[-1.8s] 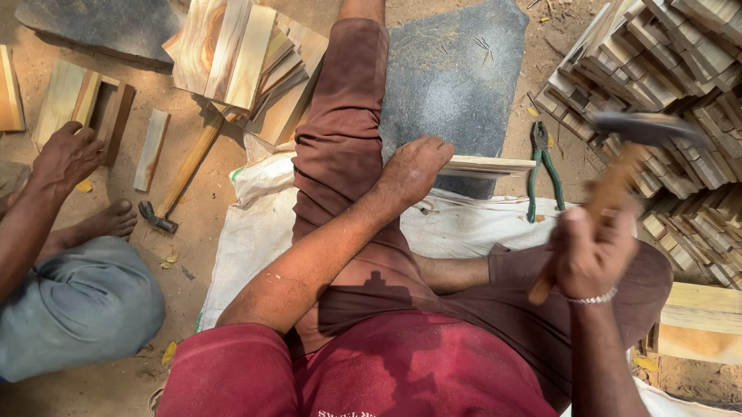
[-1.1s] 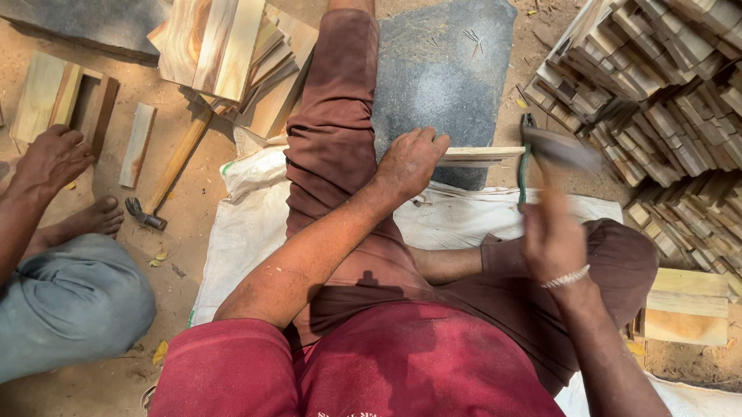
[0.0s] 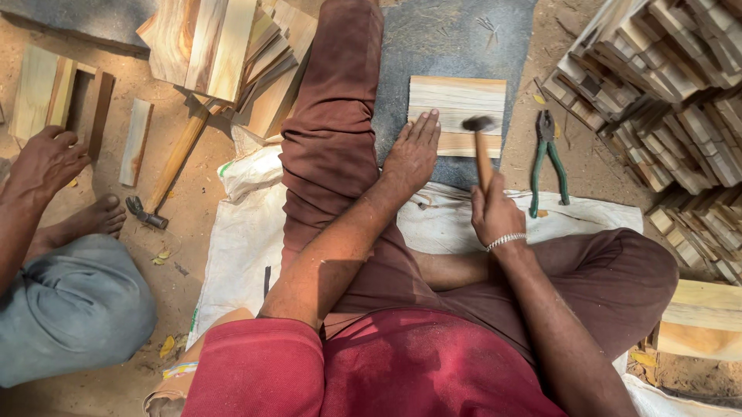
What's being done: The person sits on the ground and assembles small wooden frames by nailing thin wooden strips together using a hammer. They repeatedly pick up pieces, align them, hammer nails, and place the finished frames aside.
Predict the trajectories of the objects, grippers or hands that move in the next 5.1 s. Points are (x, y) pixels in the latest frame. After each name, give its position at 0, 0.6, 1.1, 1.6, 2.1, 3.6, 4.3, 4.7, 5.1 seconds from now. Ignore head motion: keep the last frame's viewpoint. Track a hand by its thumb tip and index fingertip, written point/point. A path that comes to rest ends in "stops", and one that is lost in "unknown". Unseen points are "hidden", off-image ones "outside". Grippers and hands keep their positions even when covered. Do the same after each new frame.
claw hammer with wooden handle: (483, 162) (491, 203) (577, 155) (540, 151) (510, 153) (456, 257) stops
joined wooden panel: (457, 116) (460, 108) (492, 122) (485, 124) (486, 118) (573, 254) (687, 319) stops
left hand: (429, 151)/(436, 121) (449, 109)/(435, 95) (469, 129)/(468, 123) (465, 130)/(460, 125) (464, 129)/(459, 117) (527, 236)/(539, 196) (512, 198)/(515, 174) (340, 121)/(291, 81) (259, 79)/(166, 66)
right hand: (477, 191)/(494, 177) (487, 203)/(479, 211) (534, 193)/(541, 184) (524, 185)/(547, 183) (499, 196)/(520, 189) (645, 319)/(659, 303) (690, 340)/(693, 335) (553, 181)/(559, 164) (243, 14)/outside

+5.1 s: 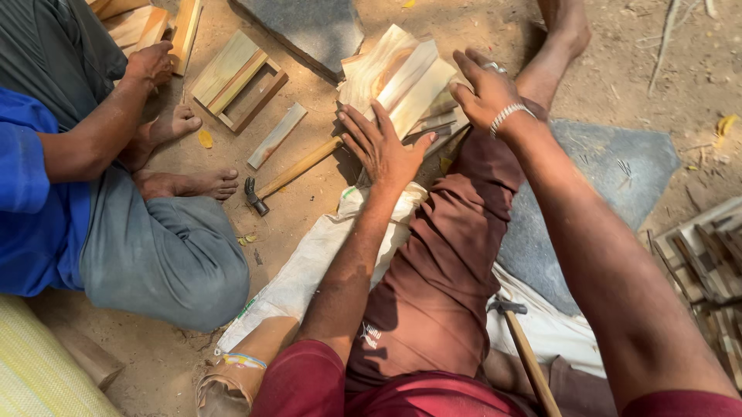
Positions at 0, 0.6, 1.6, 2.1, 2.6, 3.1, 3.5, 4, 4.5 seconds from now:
claw hammer with wooden handle: (524, 353) (524, 353) (524, 353) (524, 353) (524, 353) (524, 353) (524, 353) (521, 365) (519, 368)
wide slat with arched orange grain: (378, 70) (366, 62) (580, 204) (572, 197) stops
grey-white wooden slat: (407, 76) (386, 78) (590, 234) stops
pale yellow wooden slat: (422, 97) (400, 106) (574, 252) (573, 249) (576, 240) stops
left hand: (431, 135)/(367, 97) (403, 122)/(351, 89) (551, 253)/(567, 205) (551, 242)/(553, 198) (544, 239)/(551, 213) (545, 231)/(550, 208) (628, 185)/(626, 182) (642, 167)/(643, 173) (650, 172)/(656, 172)
right hand: (454, 85)/(457, 49) (410, 55)/(408, 32) (572, 272)/(629, 243) (600, 269)/(645, 258) (600, 267)/(632, 257) (602, 265)/(623, 260) (600, 286)/(626, 275) (521, 346)/(534, 311) (516, 352)/(529, 308)

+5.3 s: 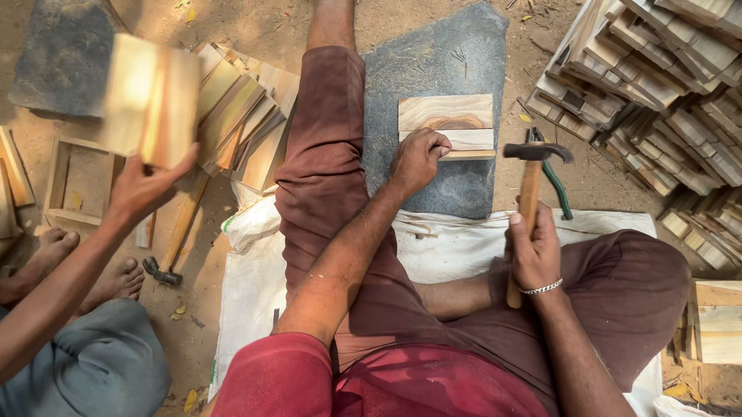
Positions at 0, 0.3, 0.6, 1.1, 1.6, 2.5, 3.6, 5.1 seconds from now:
claw hammer with wooden handle: (527, 206) (512, 201) (509, 198) (501, 181) (470, 181) (515, 177) (484, 182) (494, 165)
pale yellow wooden slat: (457, 154) (456, 151) (457, 152) (458, 153) (451, 151) (451, 155) (447, 154) (449, 172)
left hand: (447, 148)/(446, 147) (444, 146)/(445, 148) (443, 147)/(445, 150) (445, 147)/(444, 150) (445, 148)/(442, 149) (440, 159)/(437, 142) (429, 160)/(427, 142) (427, 175)/(421, 152)
right hand: (515, 215)/(517, 200) (500, 216)/(526, 177) (499, 213)/(527, 174) (491, 201)/(519, 157) (476, 209)/(485, 168) (499, 201)/(530, 162) (475, 200)/(492, 163) (476, 179)/(490, 171)

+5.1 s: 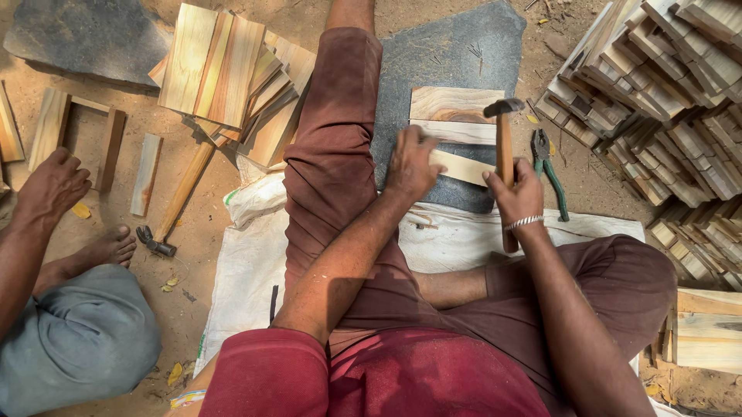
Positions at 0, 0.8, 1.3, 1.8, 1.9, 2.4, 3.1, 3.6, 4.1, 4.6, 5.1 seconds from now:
claw hammer with wooden handle: (506, 162) (503, 164) (557, 127) (512, 136) (514, 139) (547, 174) (543, 175) (498, 182) (540, 197) (624, 209) (550, 204)
grey-white wooden slat: (454, 133) (454, 133) (454, 133) (454, 133) (454, 133) (474, 149) (472, 150) (461, 154) (466, 148) (473, 173) (481, 168)
pale yellow wooden slat: (458, 167) (457, 173) (466, 179) (463, 177) (463, 178) (470, 142) (476, 140) (465, 143) (468, 169) (474, 160) (483, 160)
left hand: (438, 167)/(434, 143) (436, 163)/(425, 143) (450, 185)/(451, 161) (446, 188)/(443, 176) (446, 185)/(444, 173) (427, 151)/(434, 141) (429, 146)/(440, 135) (430, 154)/(439, 136) (438, 174)/(448, 149) (434, 172)/(442, 163) (451, 163)/(457, 145)
right hand: (487, 174)/(501, 168) (485, 184)/(507, 172) (541, 143)/(546, 148) (526, 146)/(526, 136) (521, 162)/(524, 150) (525, 206)/(573, 165) (517, 199)/(555, 163) (505, 207)/(529, 167) (505, 210)/(532, 174) (560, 239)/(627, 218) (527, 229)/(570, 197)

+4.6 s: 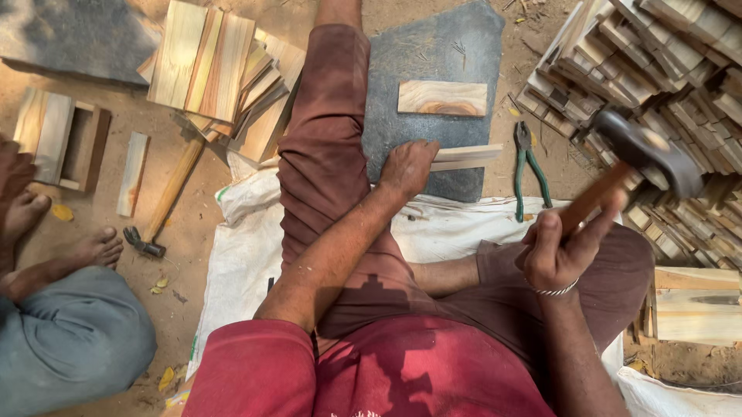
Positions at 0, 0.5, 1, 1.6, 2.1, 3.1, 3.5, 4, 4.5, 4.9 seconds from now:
claw hammer with wooden handle: (603, 191) (535, 190) (526, 196) (605, 199) (516, 192) (501, 160) (480, 161) (485, 160) (485, 158) (491, 163)
wide slat with arched orange grain: (442, 97) (442, 97) (442, 97) (442, 97) (442, 97) (449, 133) (444, 134) (444, 134) (444, 134) (455, 133)
grey-white wooden slat: (461, 163) (468, 155) (463, 165) (450, 162) (459, 127) (456, 142) stops
pale yellow wooden slat: (461, 152) (470, 151) (465, 156) (452, 152) (453, 149) (447, 169) stops
left hand: (424, 164)/(430, 156) (440, 154)/(445, 136) (470, 162)/(463, 154) (404, 152)/(416, 145) (430, 160)/(438, 128) (440, 134)/(440, 132) (441, 90)/(444, 87) (456, 29)/(459, 37) (450, 53)/(459, 45) (452, 125)/(450, 123)
right hand: (546, 222)/(606, 199) (514, 215)/(553, 182) (513, 232)/(549, 190) (545, 223)/(610, 201) (501, 205)/(533, 171) (492, 192)/(516, 152) (478, 194)/(496, 153) (481, 195)/(501, 155) stops

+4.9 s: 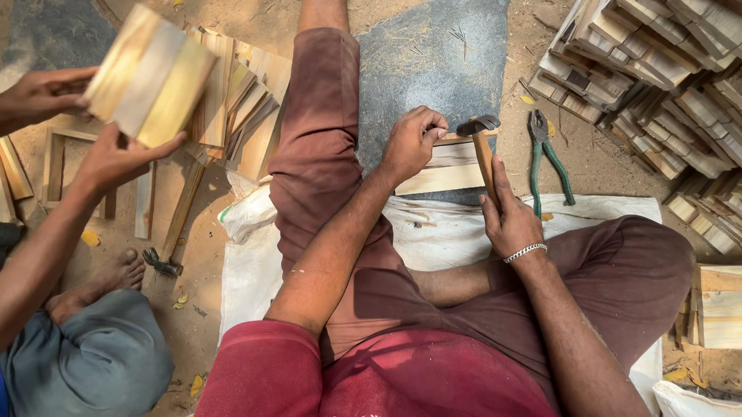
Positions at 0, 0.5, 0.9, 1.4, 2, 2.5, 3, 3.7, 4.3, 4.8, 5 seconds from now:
claw hammer with wooden handle: (487, 168) (484, 169) (491, 168) (477, 169) (505, 177) (479, 169) (492, 151) (468, 168) (467, 168) (504, 164) (501, 144)
wide slat with arched orange grain: (450, 137) (449, 136) (448, 136) (446, 135) (446, 134) (447, 136) (441, 136) (443, 140) (443, 137) (440, 119) (440, 125)
left hand: (443, 131)/(441, 129) (441, 131)/(440, 134) (443, 134)/(440, 133) (437, 135)/(438, 135) (435, 135)/(437, 135) (433, 143)/(433, 121) (433, 144)/(430, 130) (429, 142)/(430, 126) (428, 144)/(432, 125) (429, 143)/(433, 119) (412, 152)/(398, 127)
right hand: (481, 201)/(501, 157) (480, 200)/(499, 159) (484, 199)/(507, 158) (481, 208)/(494, 167) (485, 203)/(506, 167) (485, 202)/(504, 161) (481, 190)/(501, 146) (475, 205)/(487, 163) (474, 204)/(486, 162) (485, 183)/(493, 181) (476, 160)/(494, 152)

